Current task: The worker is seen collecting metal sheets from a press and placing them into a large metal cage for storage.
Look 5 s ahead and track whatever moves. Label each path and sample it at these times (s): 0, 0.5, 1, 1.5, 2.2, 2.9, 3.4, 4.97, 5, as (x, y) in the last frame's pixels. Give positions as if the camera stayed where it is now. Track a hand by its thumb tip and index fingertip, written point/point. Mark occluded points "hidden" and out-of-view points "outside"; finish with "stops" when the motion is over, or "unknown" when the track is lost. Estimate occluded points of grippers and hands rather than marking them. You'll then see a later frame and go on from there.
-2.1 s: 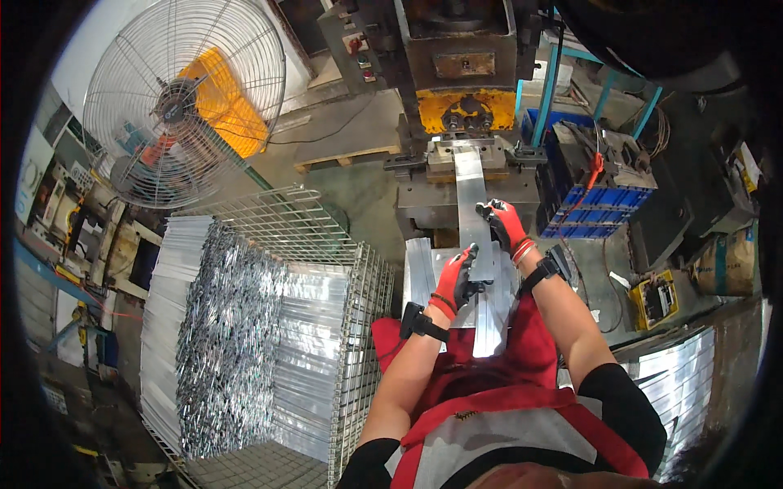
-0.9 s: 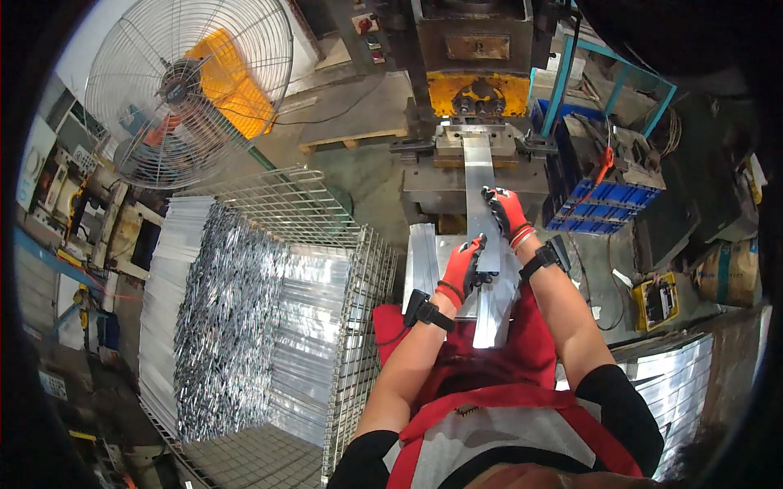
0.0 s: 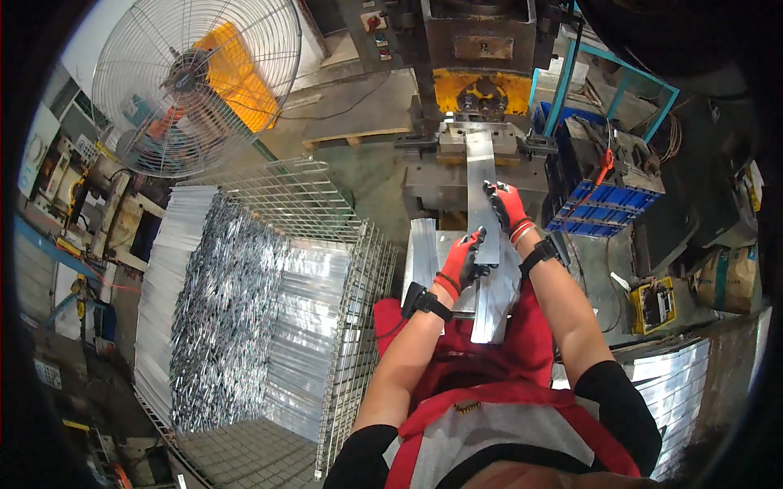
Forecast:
flat silver metal strip: (483, 197) (494, 249) (496, 202) (480, 195) (478, 200) (456, 286) (431, 276) (434, 255) (434, 255)
flat silver metal strip: hidden hidden hidden hidden hidden hidden (495, 279) (485, 209) (486, 207)
left hand: (476, 235)/(483, 235) (449, 285)/(448, 261) (475, 252)/(489, 254) (476, 239)/(484, 239) (480, 238)/(491, 242) (463, 311)/(458, 312) (434, 296)/(422, 298) (476, 259)/(487, 263) (475, 255)/(488, 260)
right hand: (487, 186)/(489, 198) (498, 254)/(489, 233) (496, 189)/(503, 199) (485, 183)/(481, 184) (490, 185)/(483, 185) (501, 277)/(501, 269) (546, 285)/(551, 271) (492, 200)/(494, 211) (489, 196)/(491, 207)

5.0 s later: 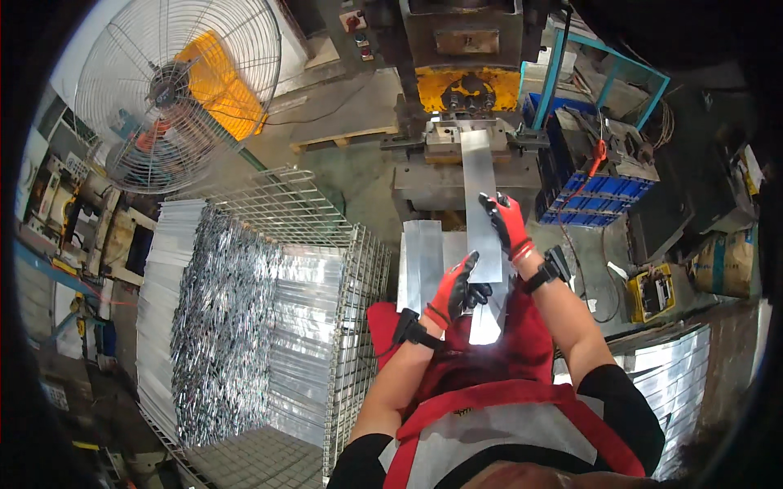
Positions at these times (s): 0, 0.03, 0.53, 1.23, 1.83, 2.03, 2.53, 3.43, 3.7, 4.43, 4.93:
flat silver metal strip: (482, 207) (483, 205) (479, 199) (477, 202) (480, 240) (465, 248) (482, 203) (480, 194) (482, 194) (464, 224) (454, 285)
left hand: (474, 259)/(486, 262) (473, 255)/(487, 259) (471, 240)/(480, 240) (471, 240)/(479, 246) (444, 292)/(437, 286) (426, 265)/(407, 235) (462, 251)/(471, 247) (473, 244)/(482, 245) (474, 244)/(482, 244) (487, 261)/(496, 268) (464, 320)/(478, 320)
right hand: (490, 198)/(492, 209) (486, 194)/(489, 205) (485, 189)/(479, 189) (482, 192)/(478, 194) (498, 241)/(487, 217) (511, 246)/(505, 233) (493, 195)/(497, 201) (491, 189)/(490, 195) (492, 188)/(488, 193) (505, 202)/(504, 206) (498, 283)/(491, 280)

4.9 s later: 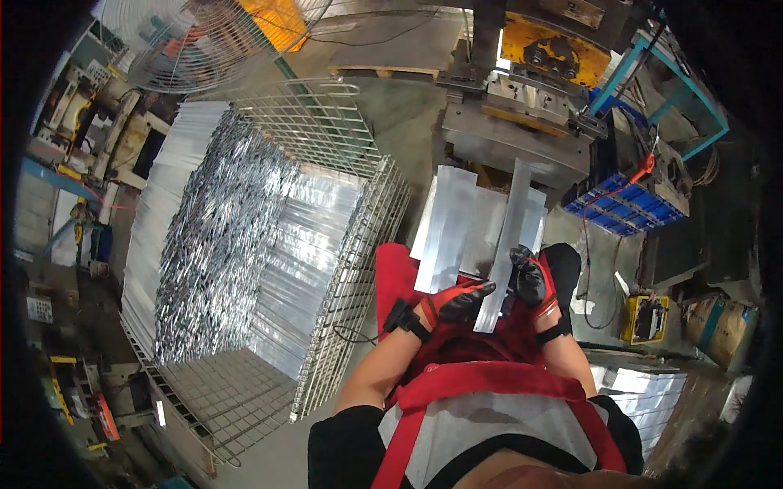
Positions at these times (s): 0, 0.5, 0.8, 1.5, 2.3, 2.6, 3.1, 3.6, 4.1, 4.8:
flat silver metal strip: (507, 246) (476, 226) (493, 213) stops
flat silver metal strip: hidden (518, 250) (518, 250) (529, 252) (529, 172) (524, 164) (524, 165) (526, 161) (525, 220) (525, 166)
left hand: (478, 283)/(491, 287) (468, 268)/(436, 253) (501, 283)/(477, 267) (516, 294)/(502, 278) (511, 216)/(525, 226) (510, 204)/(519, 203) (513, 204)/(518, 208) (514, 203)/(518, 208) (477, 247)/(471, 232) (515, 206)/(524, 207)
right hand: (521, 255)/(514, 251) (566, 265)/(572, 251) (561, 274)/(571, 261) (557, 270)/(570, 254) (537, 167)/(540, 178) (536, 158)/(533, 164) (535, 160)/(530, 160) (535, 160)/(534, 163) (539, 227)/(534, 208) (537, 151)/(539, 160)

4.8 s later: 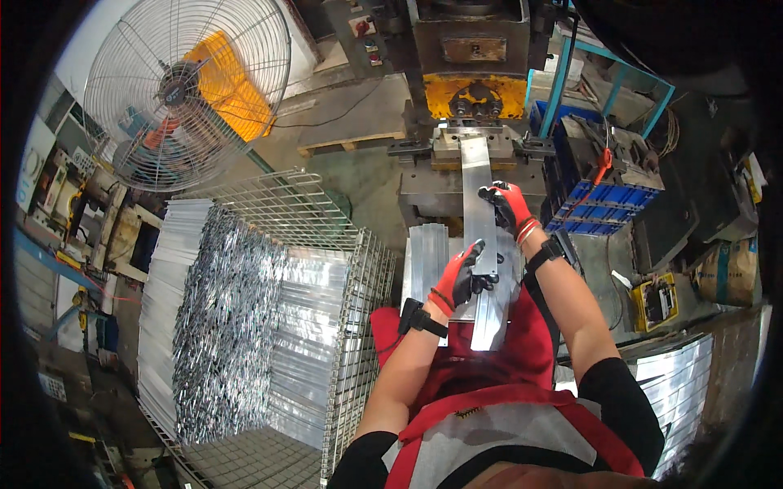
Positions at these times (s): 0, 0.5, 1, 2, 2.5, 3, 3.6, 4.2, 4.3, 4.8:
flat silver metal strip: (480, 207) (480, 206) (479, 206) (404, 299) (295, 421) (329, 441) (333, 447) (332, 448) (325, 442) (309, 358)
left hand: (476, 248)/(488, 245) (476, 244)/(484, 247) (475, 248)/(485, 245) (391, 348)/(381, 336) (282, 461)/(285, 465) (314, 466)/(315, 469) (319, 468)/(320, 470) (318, 469)/(320, 472) (308, 461)/(310, 465) (293, 411)/(299, 415)
right hand: (486, 190)/(491, 197) (489, 188)/(487, 193) (488, 191)/(486, 196) (483, 267)/(468, 263) (475, 310)/(467, 306) (457, 326)/(455, 321) (463, 352)/(453, 339) (473, 358)/(464, 347) (471, 358)/(462, 348) (449, 341)/(445, 334)

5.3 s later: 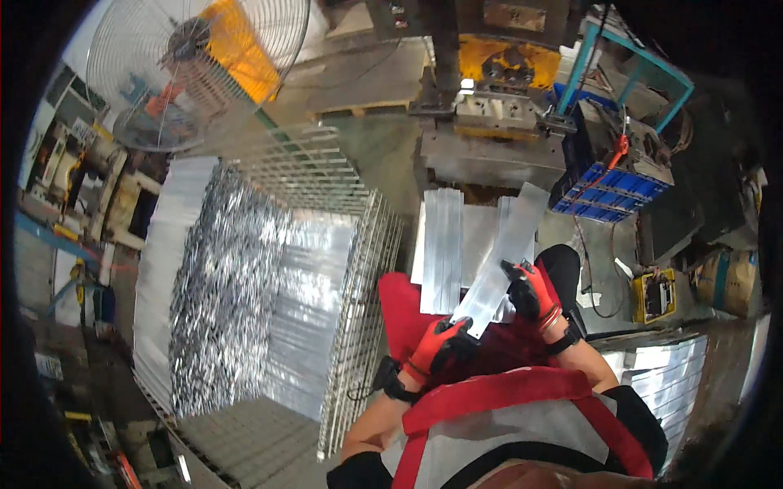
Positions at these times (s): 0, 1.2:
flat silver metal strip: (502, 260) (448, 249)
left hand: (463, 325)/(469, 322) (481, 289)/(459, 287)
right hand: (511, 267)/(504, 269) (542, 273)/(531, 269)

